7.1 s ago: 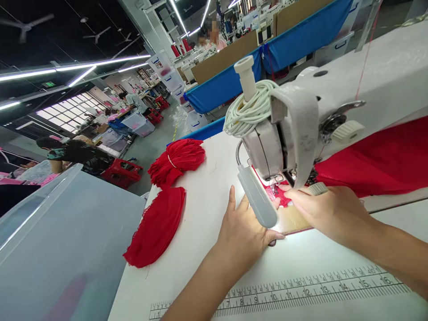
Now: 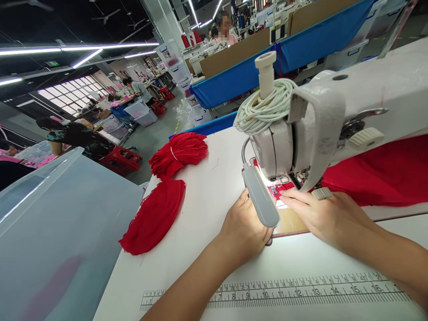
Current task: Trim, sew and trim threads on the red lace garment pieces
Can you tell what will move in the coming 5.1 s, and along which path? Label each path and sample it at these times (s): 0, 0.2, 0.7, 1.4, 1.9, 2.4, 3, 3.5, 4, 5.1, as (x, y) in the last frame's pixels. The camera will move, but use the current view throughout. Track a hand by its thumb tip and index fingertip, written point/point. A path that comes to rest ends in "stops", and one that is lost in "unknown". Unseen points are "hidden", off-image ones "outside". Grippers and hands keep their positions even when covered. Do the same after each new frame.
red lace garment piece: (276, 190) (275, 190) (273, 189) (273, 190) (272, 190) (273, 190) (273, 190) (273, 190) (272, 190) (225, 238)
left hand: (275, 218)/(274, 207) (275, 218)/(274, 206) (284, 227)/(277, 207) (289, 231)/(278, 205) (292, 232)/(278, 202) (286, 230)/(272, 208) (284, 230)/(269, 212) (283, 230)/(268, 214) (282, 229)/(269, 212) (213, 245)/(216, 238)
right hand: (311, 209)/(285, 205) (309, 207)/(284, 200) (302, 207)/(281, 198) (295, 209)/(283, 201) (296, 208)/(283, 200) (307, 191)/(316, 204) (317, 191)/(323, 200) (317, 193)/(323, 200) (309, 188)/(317, 201) unknown

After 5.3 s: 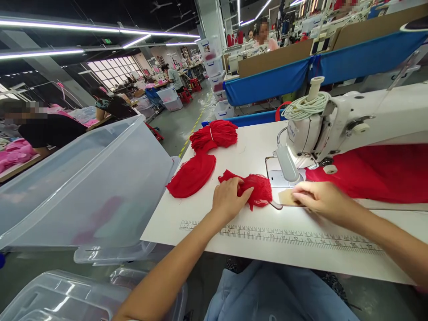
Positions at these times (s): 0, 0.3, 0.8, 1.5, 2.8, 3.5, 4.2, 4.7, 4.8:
red lace garment piece: (253, 189) (256, 191) (278, 187) (277, 187) (279, 188) (278, 190) (280, 190) (280, 190) (276, 189)
left hand: (249, 188)/(243, 185) (253, 189)/(245, 189) (264, 178)/(260, 185) (262, 175)/(260, 185) (258, 174)/(255, 184) (272, 188)/(275, 183) (271, 186)/(275, 186) (268, 187)/(275, 185) (269, 186)/(275, 179)
right hand: (293, 195)/(300, 206) (272, 197)/(286, 207) (294, 182)/(293, 186) (294, 181)/(291, 181) (294, 182)/(293, 182) (287, 187)/(283, 177) stops

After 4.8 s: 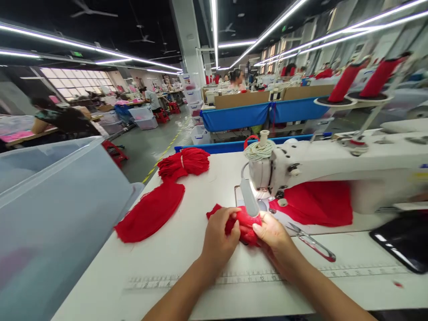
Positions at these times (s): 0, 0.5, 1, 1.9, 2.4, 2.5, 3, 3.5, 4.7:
red lace garment piece: (242, 225) (243, 222) (242, 234) (231, 231) (220, 233) (221, 235) (237, 248) (253, 231) (248, 228)
left hand: (236, 221)/(241, 213) (235, 217)/(230, 200) (239, 216)/(235, 225) (236, 239)/(230, 216) (215, 236)/(221, 223) (221, 237)/(227, 228) (229, 230)/(239, 235) (254, 221)/(255, 222) (256, 222)/(260, 232)
right hand: (253, 223)/(246, 212) (251, 225)/(244, 219) (255, 232)/(241, 230) (264, 246)/(228, 229) unknown

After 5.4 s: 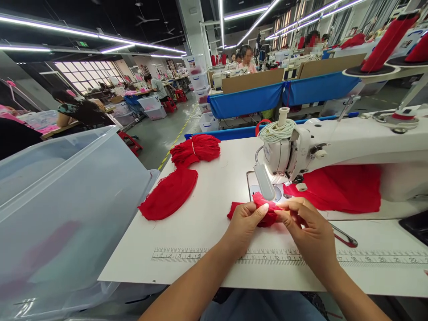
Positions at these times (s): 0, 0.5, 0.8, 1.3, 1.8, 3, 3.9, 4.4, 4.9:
red lace garment piece: (263, 212) (263, 211) (262, 213) (262, 214) (260, 213) (264, 213) outside (299, 297) hidden
red-handled thread snips: (340, 235) (340, 235) (331, 226) (308, 226) (286, 214) (343, 217) (337, 241) stops
left hand: (272, 205)/(275, 218) (271, 203)/(275, 214) (271, 204)/(275, 213) (272, 206)/(276, 211) (272, 207)/(275, 215) (273, 209)/(276, 217) outside/(280, 315) unknown
right hand: (280, 210)/(279, 213) (289, 217)/(289, 230) (335, 233)/(336, 224) (306, 232)/(294, 216) (294, 221)/(285, 206) (333, 223)/(321, 214) (312, 260)/(304, 235) (339, 295)/(322, 300) unknown

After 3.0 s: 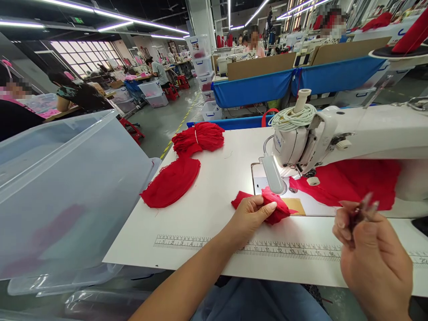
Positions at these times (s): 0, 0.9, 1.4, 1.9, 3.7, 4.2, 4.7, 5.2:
red lace garment piece: (270, 206) outside (310, 296) hidden hidden hidden hidden hidden
red-handled thread snips: (360, 214) (346, 238) stops
red lace garment piece: (171, 182) (171, 182) (171, 182) (171, 182) (171, 182) (173, 185) (187, 193) (267, 234)
left hand: (282, 203)/(283, 211) outside/(290, 315) unknown
right hand: (347, 220)/(334, 210) (320, 255)/(312, 230) (358, 298)/(333, 299) unknown

